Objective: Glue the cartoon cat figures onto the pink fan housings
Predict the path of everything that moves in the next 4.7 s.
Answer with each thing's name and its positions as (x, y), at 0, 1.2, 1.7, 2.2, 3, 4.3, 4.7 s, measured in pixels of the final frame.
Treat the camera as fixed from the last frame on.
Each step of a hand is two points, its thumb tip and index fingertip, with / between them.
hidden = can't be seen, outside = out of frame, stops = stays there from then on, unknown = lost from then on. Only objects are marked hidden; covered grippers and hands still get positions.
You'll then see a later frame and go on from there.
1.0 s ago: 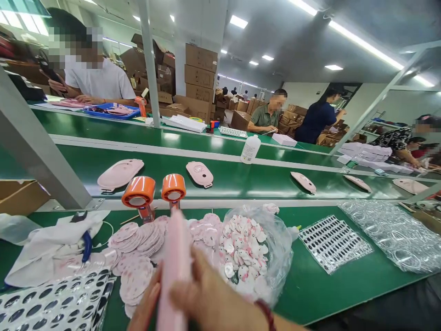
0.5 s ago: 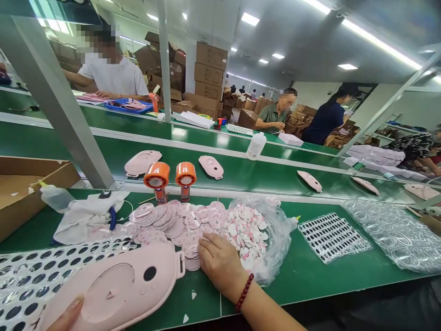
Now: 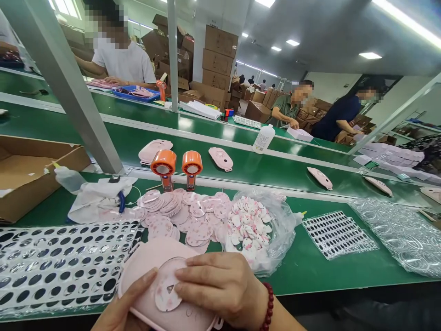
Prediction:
pink oval fan housing: (167, 287) (196, 255) hidden hidden (165, 274) hidden hidden
round pink patterned disc: (171, 284) (204, 260) hidden hidden (186, 283) hidden hidden
clear glue bottle with yellow nozzle: (295, 220) (295, 220) (297, 218) (262, 266) (236, 283) (308, 216) (299, 218)
left hand: (160, 271)/(158, 255) (210, 254)/(187, 231) unknown
right hand: (189, 294)/(178, 289) (214, 253)/(221, 238) (291, 216)/(296, 212) (259, 277)/(249, 255) (222, 286)/(222, 274) (299, 216)/(308, 214) (268, 231)/(265, 226)

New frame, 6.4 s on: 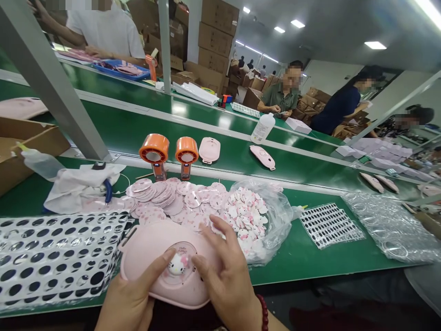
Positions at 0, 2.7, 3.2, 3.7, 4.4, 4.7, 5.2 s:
pink oval fan housing: hidden hidden hidden (166, 273) (180, 257) (184, 254) (182, 248)
round pink patterned disc: hidden hidden (192, 226) (176, 271) (194, 262) (195, 257) (192, 252)
right hand: (190, 260)/(191, 236) (198, 235)/(189, 232) (198, 231)/(192, 232) (186, 299)/(168, 311) (206, 259)/(205, 229) (202, 262)/(210, 226) (287, 230)/(299, 220)

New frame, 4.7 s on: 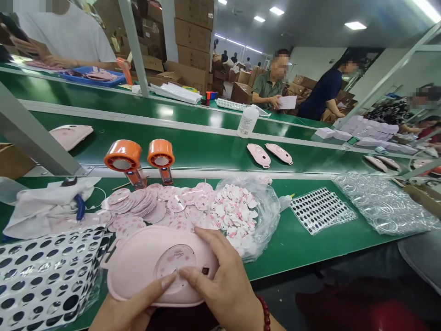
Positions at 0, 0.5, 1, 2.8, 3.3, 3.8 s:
pink oval fan housing: (162, 267) (161, 260) (161, 255) hidden hidden (158, 268)
round pink patterned disc: (175, 268) (173, 263) (172, 258) hidden hidden (168, 267)
right hand: (183, 272)/(191, 233) (272, 225)/(285, 213) (282, 207)/(284, 197) (277, 202)/(286, 197) (256, 209)/(252, 203) (193, 246)/(186, 235)

